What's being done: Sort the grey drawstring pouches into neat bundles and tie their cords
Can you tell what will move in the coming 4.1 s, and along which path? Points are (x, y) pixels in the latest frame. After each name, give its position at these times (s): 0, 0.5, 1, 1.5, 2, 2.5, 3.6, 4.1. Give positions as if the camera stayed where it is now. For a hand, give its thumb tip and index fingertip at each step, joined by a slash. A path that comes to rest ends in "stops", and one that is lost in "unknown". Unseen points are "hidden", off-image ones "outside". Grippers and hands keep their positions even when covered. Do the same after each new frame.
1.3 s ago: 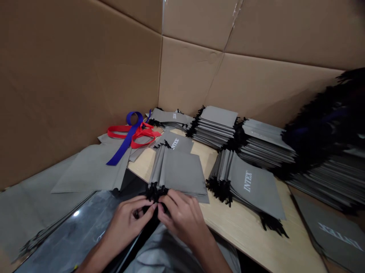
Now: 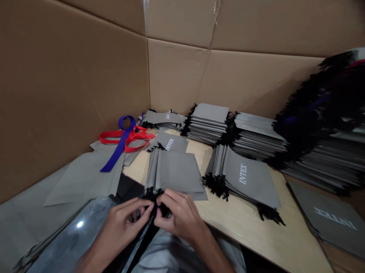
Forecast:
left hand: (152, 208)/(155, 206) (153, 207)/(155, 208) (153, 209)/(157, 207) (149, 213)/(156, 210) (152, 214)/(157, 209) (149, 219)/(157, 213) (154, 210)/(156, 208) (152, 211)/(155, 215)

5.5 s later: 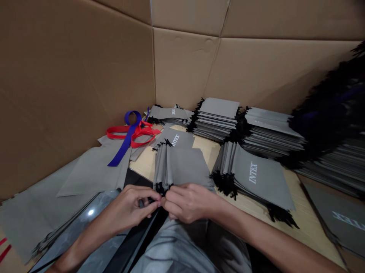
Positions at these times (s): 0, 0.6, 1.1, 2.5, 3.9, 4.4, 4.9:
left hand: (160, 200)/(162, 206) (155, 202)/(161, 204) (152, 205)/(157, 209) (155, 204)/(153, 200) (164, 191)/(165, 191) (167, 186)/(164, 188) (163, 192)/(158, 195)
right hand: (167, 207)/(169, 206) (165, 210)/(168, 205) (164, 211)/(169, 205) (162, 205)/(165, 201) (170, 190)/(165, 190) (173, 190)/(169, 190) (177, 192)/(171, 192)

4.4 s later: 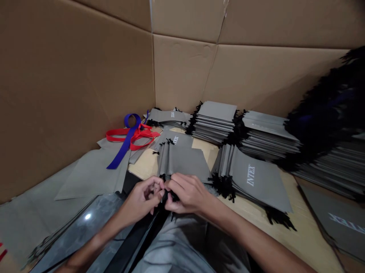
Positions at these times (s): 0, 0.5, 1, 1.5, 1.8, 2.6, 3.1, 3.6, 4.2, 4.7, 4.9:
left hand: (166, 189)/(163, 191) (162, 195)/(157, 198) (163, 195)/(158, 188) (158, 201)/(156, 196) (155, 202)/(153, 197) (164, 187)/(151, 189) (160, 192)/(154, 193) (162, 193)/(160, 196) (160, 194)/(161, 199) (157, 195)/(159, 199) (156, 195)/(158, 201)
right hand: (172, 193)/(168, 193) (176, 195)/(170, 195) (170, 197)/(171, 198) (163, 207)/(169, 202) (169, 199)/(166, 198) (171, 193)/(166, 190) (170, 195)/(164, 192) (171, 192)/(166, 190) (166, 194)/(159, 186) (164, 190)/(161, 188) (165, 190)/(162, 188)

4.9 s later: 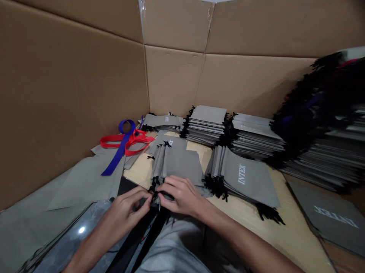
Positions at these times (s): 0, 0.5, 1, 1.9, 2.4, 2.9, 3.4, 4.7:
left hand: (151, 200)/(153, 205) (151, 200)/(153, 205) (155, 201)/(155, 202) (153, 200)/(158, 196) (152, 202)/(157, 194) (148, 200)/(150, 198) (152, 202)/(151, 192) (153, 198)/(155, 192)

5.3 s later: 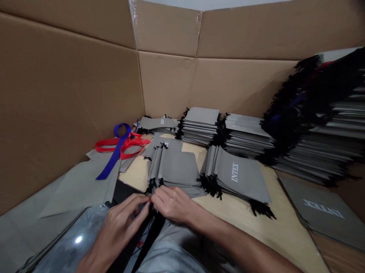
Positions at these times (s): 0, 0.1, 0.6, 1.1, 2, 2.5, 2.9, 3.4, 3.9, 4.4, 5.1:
stack of grey drawstring pouches: (173, 171) (174, 171) (175, 170) (173, 170) (172, 172) (175, 170) (173, 172) (170, 183) (167, 192) (167, 197) (165, 198)
left hand: (148, 206)/(152, 202) (148, 206)/(152, 203) (147, 208)/(151, 201) (150, 203)/(151, 195) (150, 178)/(148, 184) (155, 173)/(156, 166) (156, 170)/(155, 166) (158, 199)/(159, 186) (133, 179)/(136, 177) (136, 181)/(143, 175) (135, 185)/(136, 183)
right hand: (156, 199)/(156, 203) (156, 199)/(156, 203) (155, 198)/(157, 202) (153, 198)/(157, 199) (178, 171)/(172, 170) (169, 178)/(169, 165) (171, 180)/(168, 169) (172, 180)/(168, 180) (175, 190)/(168, 188) (178, 195)/(171, 195) (175, 198)/(168, 199)

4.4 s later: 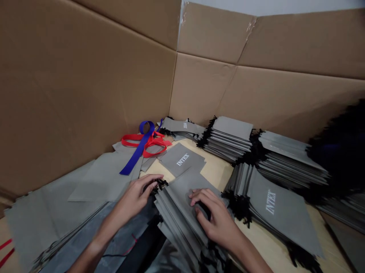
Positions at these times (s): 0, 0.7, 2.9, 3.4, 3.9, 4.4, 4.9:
stack of grey drawstring pouches: (188, 209) (187, 210) (189, 171) (185, 174) stops
left hand: (157, 182)/(164, 177) (157, 187)/(156, 184) (170, 175)/(171, 175) (167, 203)/(163, 193) (169, 204)/(167, 198) (167, 204)/(167, 198) (162, 200)/(166, 197)
right hand: (199, 210)/(192, 208) (196, 212)/(190, 212) (190, 188)/(184, 182) (192, 192)/(184, 183) (190, 202)/(178, 195) (177, 210)/(168, 204) (176, 208)/(169, 202)

